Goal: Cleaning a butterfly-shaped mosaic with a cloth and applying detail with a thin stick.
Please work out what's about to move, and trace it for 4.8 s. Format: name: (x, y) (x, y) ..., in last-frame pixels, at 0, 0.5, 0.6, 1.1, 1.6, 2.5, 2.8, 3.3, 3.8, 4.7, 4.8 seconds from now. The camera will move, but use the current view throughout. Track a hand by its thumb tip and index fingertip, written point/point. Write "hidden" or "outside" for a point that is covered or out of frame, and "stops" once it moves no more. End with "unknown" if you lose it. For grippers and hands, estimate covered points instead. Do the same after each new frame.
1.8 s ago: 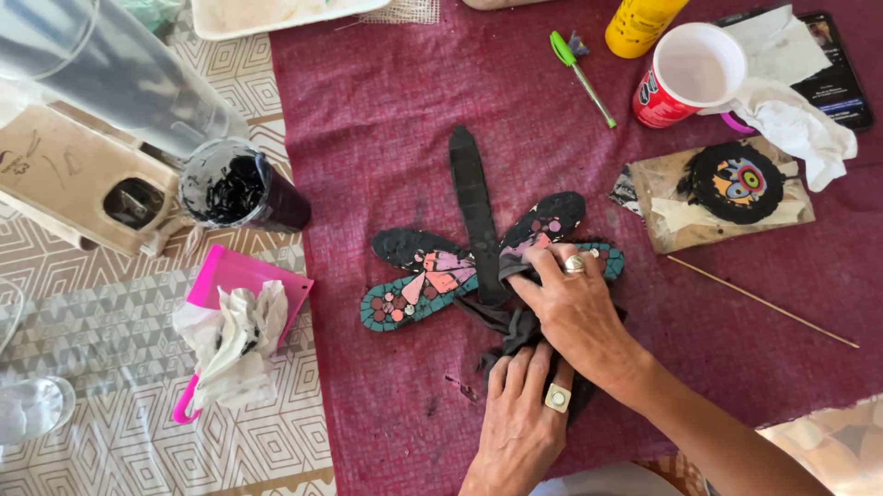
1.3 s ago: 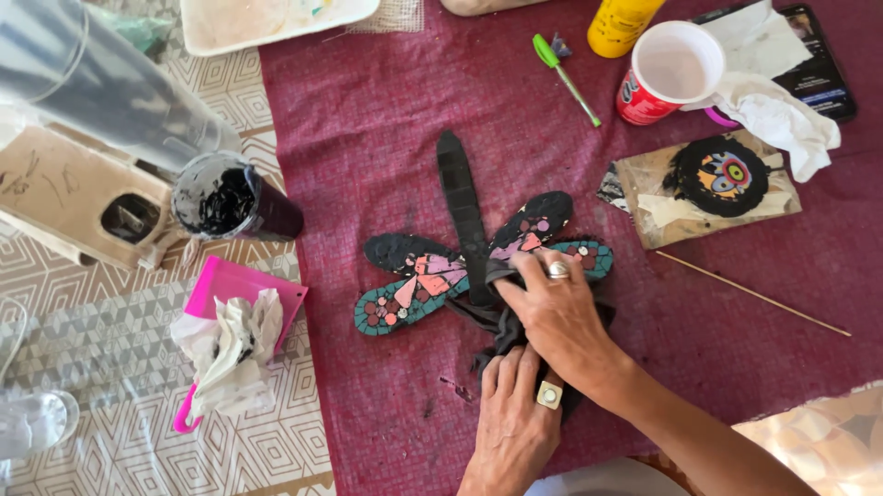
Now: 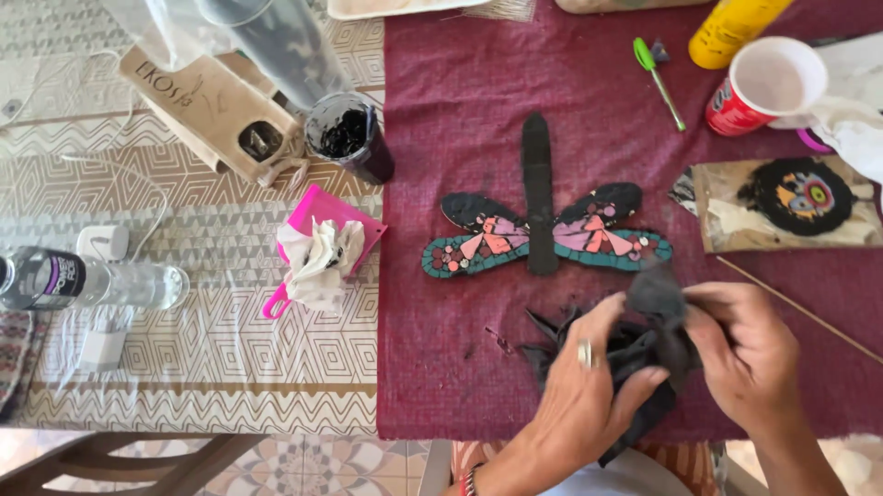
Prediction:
black cloth: (635, 351) (575, 378) (572, 375) (592, 366) (596, 374) (567, 351) (564, 349) (559, 339) (560, 332) (545, 328) (546, 331)
left hand: (658, 373)/(620, 301) (518, 336)/(530, 325) (469, 364)/(473, 350) (411, 340)/(404, 319) (582, 375)/(596, 356) (490, 314)/(496, 305) (439, 298)/(419, 273) (464, 298)/(448, 270) (501, 312)/(482, 272) (495, 310)/(479, 282) (498, 310)/(480, 283)
right hand: (690, 307)/(689, 294) (611, 351)/(607, 320) (610, 342)/(593, 319) (708, 347)/(692, 365) (618, 367)/(647, 373) (566, 285)/(552, 279) (540, 287)/(529, 263) (540, 258)/(524, 257) (538, 255)/(525, 249) (515, 257)/(503, 257) (525, 255)/(508, 257)

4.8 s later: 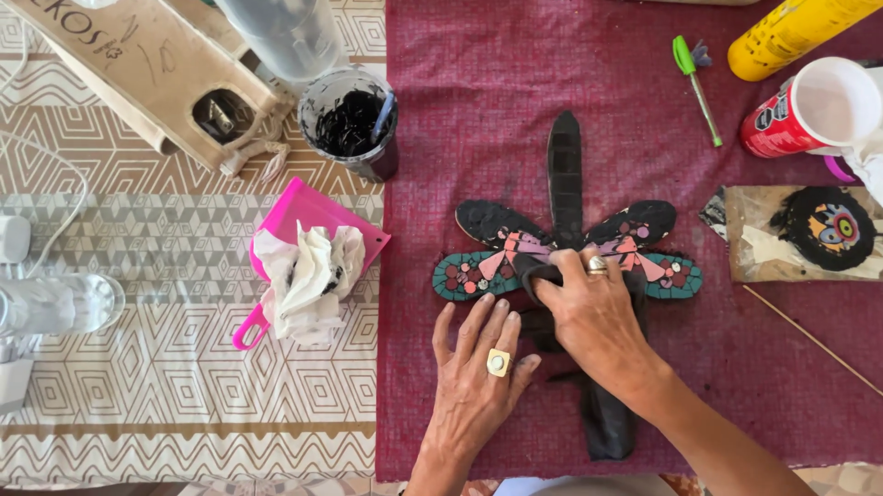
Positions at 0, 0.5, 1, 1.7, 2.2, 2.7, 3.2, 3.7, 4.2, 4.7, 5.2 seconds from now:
black cloth: (585, 372) (583, 373) (592, 369) (623, 348) (618, 348) (596, 364) (596, 361) (610, 348) (593, 365) (598, 361) (609, 337)
left hand: (538, 351)/(516, 318) (536, 349)/(517, 321) (530, 355)/(520, 330) (508, 352)/(506, 334) (504, 356)/(504, 337) stops
right hand: (561, 283)/(539, 282) (553, 288)/(539, 287) (578, 294)/(569, 291) (522, 309)/(522, 313) (521, 300)/(523, 314) (522, 292)/(538, 296) (518, 301)/(527, 299) (514, 304)/(525, 308) (544, 279)/(545, 280) (534, 292)/(540, 289) (517, 290)/(520, 295)

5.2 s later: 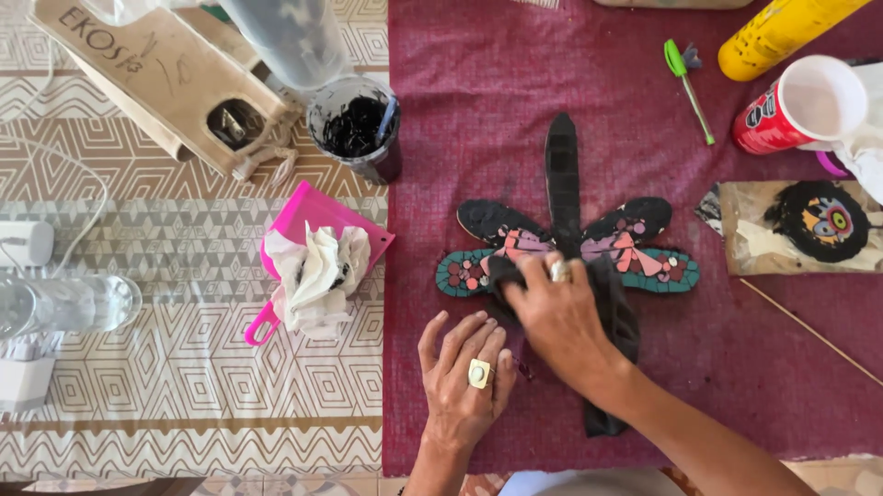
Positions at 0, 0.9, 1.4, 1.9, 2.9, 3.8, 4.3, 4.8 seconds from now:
left hand: (505, 349)/(507, 336) (505, 348)/(506, 336) (503, 352)/(506, 339) (508, 352)/(511, 341) (500, 368)/(506, 356) stops
right hand: (517, 287)/(520, 291) (489, 280)/(499, 286) (521, 285)/(519, 287) (514, 282)/(507, 285) (529, 316)/(530, 317) (520, 295)/(529, 305) (528, 285)/(536, 282) (533, 275)/(528, 275)

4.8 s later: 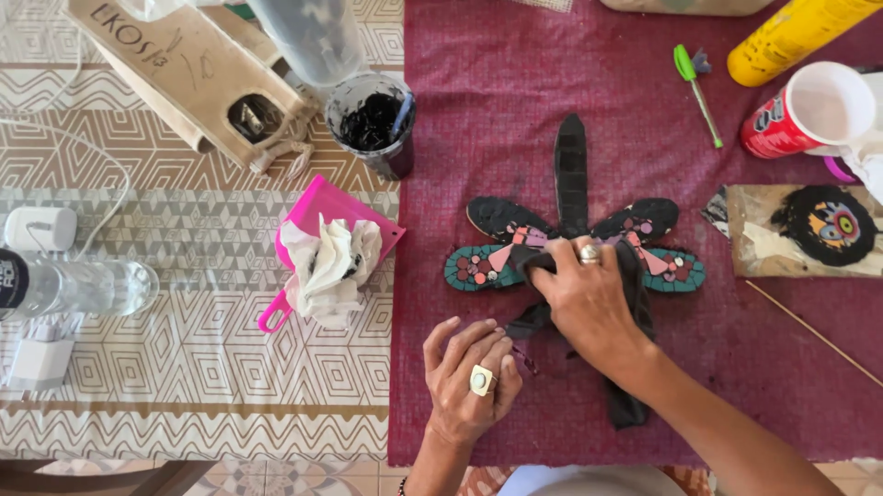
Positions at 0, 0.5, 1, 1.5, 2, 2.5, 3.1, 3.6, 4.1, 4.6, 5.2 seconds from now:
black cloth: (624, 328) (621, 340) (636, 384) (658, 404) (656, 386) (634, 334) (619, 298) (617, 301) (597, 312) stops
left hand: (507, 355)/(512, 346) (582, 352)/(546, 303) (626, 426)/(603, 421) (668, 452)/(606, 448) (620, 378)/(589, 342) (543, 391)/(562, 376) (519, 393)/(542, 373) (521, 390)/(543, 378) (531, 385)/(539, 381) (526, 390)/(538, 387) (530, 389)/(537, 388)
right hand: (540, 272)/(535, 271) (595, 313)/(573, 288) (688, 326)/(670, 347) (715, 411)/(684, 361) (720, 371)/(657, 325) (547, 303)/(554, 289) (510, 270)/(499, 274) (515, 270)/(502, 268) (472, 286)/(470, 286) (470, 272)/(470, 276) (470, 281)/(467, 284)

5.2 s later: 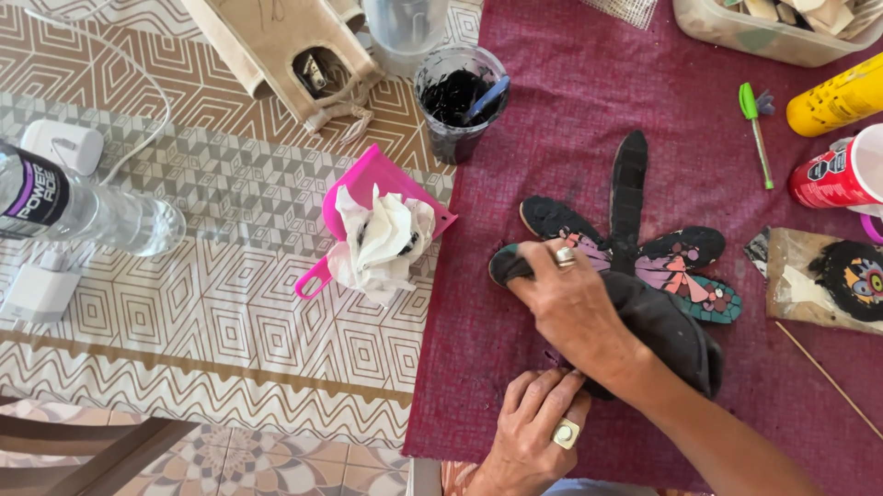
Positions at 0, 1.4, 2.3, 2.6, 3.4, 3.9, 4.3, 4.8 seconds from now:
black cloth: (648, 328) (642, 325) (641, 326) (634, 324) (651, 322) (656, 323) (661, 328) (672, 330)
left hand: (575, 397)/(582, 397) (571, 403)/(588, 397) (566, 410)/(590, 397) (571, 414)/(591, 406) stops
right hand: (521, 279)/(515, 281) (533, 292)/(532, 294) (527, 293)/(522, 289) (532, 296)/(530, 307) (567, 298)/(558, 295) (576, 300)/(564, 295) (599, 296)/(588, 290) (589, 285)/(576, 271)

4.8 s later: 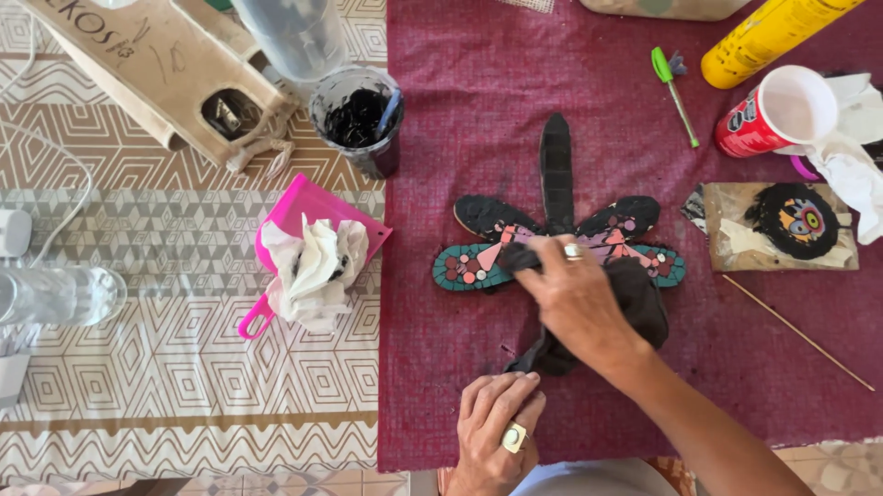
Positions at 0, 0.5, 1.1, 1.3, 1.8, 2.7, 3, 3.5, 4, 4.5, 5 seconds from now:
black cloth: (614, 306) (615, 306) (609, 311) (613, 312) (615, 321) (638, 332) (640, 351) (870, 288) (682, 76) (651, 101) (650, 96)
left hand: (516, 412)/(545, 397) (514, 413)/(544, 398) (512, 411)/(542, 397) (518, 409)/(544, 398) (522, 419)/(545, 398) (529, 418)/(547, 394) (563, 401)/(567, 380) (736, 394)/(744, 329) (476, 188)/(503, 141) (464, 151)/(477, 135) (504, 158)/(516, 145)
right hand: (531, 275)/(517, 264) (532, 266)/(516, 262) (507, 289)/(511, 293) (527, 280)/(517, 271) (507, 294)/(516, 286) (585, 299)/(570, 294) (617, 353)/(599, 353) (875, 269)/outside (646, 74)/(636, 92) (579, 185)/(578, 188) (576, 179)/(574, 184)

